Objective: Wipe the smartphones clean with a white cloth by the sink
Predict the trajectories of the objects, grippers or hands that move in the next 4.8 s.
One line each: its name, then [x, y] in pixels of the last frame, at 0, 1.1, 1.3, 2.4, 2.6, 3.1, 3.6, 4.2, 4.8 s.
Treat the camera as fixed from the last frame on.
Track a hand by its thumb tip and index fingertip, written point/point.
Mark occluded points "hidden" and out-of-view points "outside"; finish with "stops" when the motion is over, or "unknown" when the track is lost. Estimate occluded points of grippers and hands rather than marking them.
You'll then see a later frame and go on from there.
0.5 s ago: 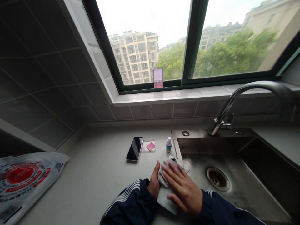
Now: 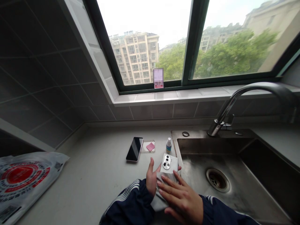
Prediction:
white-backed smartphone: [166, 175] [165, 188] [165, 193] [149, 149] [148, 150] [149, 151] [149, 154] [147, 155] [147, 155]
white cleaning cloth: [163, 193] [170, 178] [171, 180] [172, 182] [171, 182] [171, 182] [171, 185] [175, 200] [175, 201]
left hand: [154, 156]/[175, 160] [156, 158]/[173, 158] [158, 163]/[172, 162] [156, 144]/[152, 136] [155, 145]/[151, 137] [156, 148]/[151, 139] [155, 147]/[149, 140] [139, 147]/[127, 139] [132, 145]/[128, 142]
right hand: [165, 210]/[158, 192] [177, 177]/[170, 167] [178, 175]/[173, 172] [177, 175]/[174, 173] [177, 175]/[174, 174] [176, 175]/[173, 174] [176, 177]/[173, 176] [177, 175]/[172, 176] [177, 175]/[173, 178]

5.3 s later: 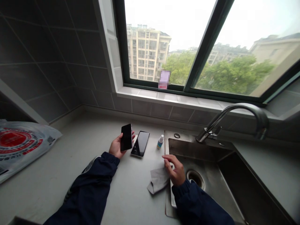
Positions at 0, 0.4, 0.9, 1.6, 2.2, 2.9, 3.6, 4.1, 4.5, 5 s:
black-screened smartphone with pink edge: [126, 137] [134, 144] [136, 146] [141, 150] [144, 152] [145, 154] [145, 156] [145, 155] [144, 155] [142, 153]
small spray bottle with blue label: [160, 142] [161, 143] [161, 156] [163, 160] [154, 164] [156, 162] [156, 163] [156, 163] [153, 167] [152, 170]
left hand: [124, 134]/[131, 131] [126, 136]/[138, 135] [127, 138]/[140, 137] [132, 142]/[145, 140] [138, 145]/[149, 144] [139, 146]/[150, 145] [141, 147]/[149, 143] unknown
right hand: [166, 161]/[163, 157] [158, 145]/[162, 136] [160, 151]/[156, 147] [157, 158]/[157, 157] [149, 167]/[148, 155] [151, 164]/[152, 152] [151, 164]/[152, 152] [151, 165]/[150, 154] [148, 169]/[147, 158] [147, 172]/[145, 162]

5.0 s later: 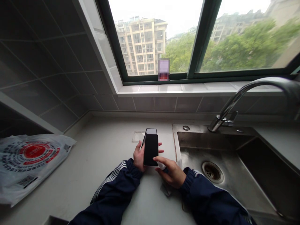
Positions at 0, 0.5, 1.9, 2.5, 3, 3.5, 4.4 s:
black-screened smartphone with pink edge: [151, 150] [150, 149] [156, 155] [156, 155] [154, 154] [153, 152] [151, 151]
small spray bottle with blue label: [163, 167] [162, 168] [169, 158] [169, 159] [166, 161] [164, 164] [172, 155]
left hand: [141, 141]/[155, 138] [140, 140]/[154, 138] [147, 144]/[159, 142] [148, 144]/[158, 141] [145, 142]/[158, 141] [143, 141]/[158, 140] [141, 141]/[156, 139]
right hand: [158, 169]/[154, 159] [158, 171]/[153, 161] [164, 158]/[164, 149] [163, 159]/[163, 149] [161, 163]/[159, 153] [160, 167]/[156, 156] [166, 155]/[170, 142]

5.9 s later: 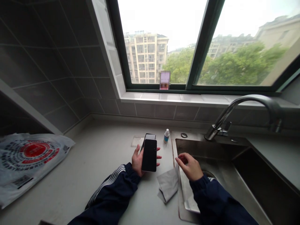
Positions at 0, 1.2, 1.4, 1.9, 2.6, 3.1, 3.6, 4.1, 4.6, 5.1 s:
black-screened smartphone with pink edge: [150, 155] [154, 159] [154, 158] [159, 162] [160, 166] [161, 169] [161, 172] [161, 170] [159, 166] [160, 165]
white cleaning cloth: [168, 184] [177, 165] [179, 164] [186, 161] [155, 150] [160, 156] [162, 157] [161, 159] [158, 163] [155, 169]
left hand: [140, 145]/[154, 144] [143, 146]/[159, 146] [143, 146]/[159, 146] [149, 150]/[164, 149] [152, 150]/[166, 150] [153, 151]/[166, 150] [154, 152]/[168, 150] [151, 151]/[167, 150] [149, 150]/[168, 152] [146, 150]/[163, 151]
right hand: [177, 158]/[179, 159] [181, 158]/[185, 164] [186, 154]/[188, 161] [196, 149]/[196, 153] [169, 156]/[170, 155] [165, 171]/[163, 155] [161, 172]/[161, 153] [159, 178]/[158, 158] [156, 189]/[154, 164] [156, 193]/[150, 173]

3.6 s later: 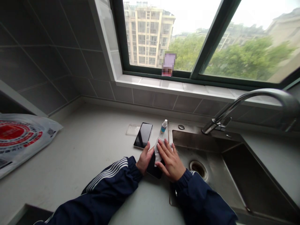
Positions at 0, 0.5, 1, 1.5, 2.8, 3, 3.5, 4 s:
black-screened smartphone with pink edge: [156, 162] [156, 160] [155, 156] [155, 155] [153, 152] [153, 152] [153, 152] [156, 154]
white cleaning cloth: [161, 151] [160, 153] [158, 156] [155, 162] [150, 162] [150, 164] [151, 162] [156, 159]
left hand: [150, 142]/[165, 141] [147, 141]/[163, 141] [145, 140]/[165, 143] [142, 140]/[160, 141] [140, 139]/[156, 139] [140, 139]/[156, 139] [141, 139]/[156, 139] [145, 141]/[157, 142]
right hand: [156, 162]/[157, 144] [153, 168]/[153, 148] [150, 178]/[149, 154] [149, 182]/[145, 163] [152, 179]/[143, 172] [151, 181]/[143, 174] [151, 180]/[146, 165] [152, 173]/[151, 154]

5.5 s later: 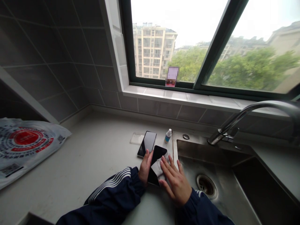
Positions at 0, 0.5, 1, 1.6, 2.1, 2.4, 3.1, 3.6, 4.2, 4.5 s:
black-screened smartphone with pink edge: [157, 166] [154, 161] [155, 162] [158, 162] [155, 161] [158, 162] [160, 175] [157, 165] [157, 164] [161, 171]
white cleaning cloth: [161, 167] [158, 169] [159, 167] [159, 171] [157, 169] [159, 169] [166, 163] [158, 172] [159, 170] [165, 169]
left hand: [148, 149]/[161, 146] [144, 147]/[158, 146] [146, 148]/[159, 147] [149, 150]/[161, 149] [146, 147]/[158, 146] [148, 149]/[160, 149] [155, 153]/[169, 153] [147, 148]/[163, 151] [146, 148]/[165, 151] [152, 151]/[168, 152]
right hand: [162, 179]/[160, 162] [160, 184]/[155, 168] [160, 181]/[158, 164] [152, 188]/[155, 166] [154, 193]/[148, 177] [155, 189]/[152, 170] [161, 176]/[163, 158] [152, 197]/[148, 177] [160, 190]/[153, 182] [164, 176]/[162, 161]

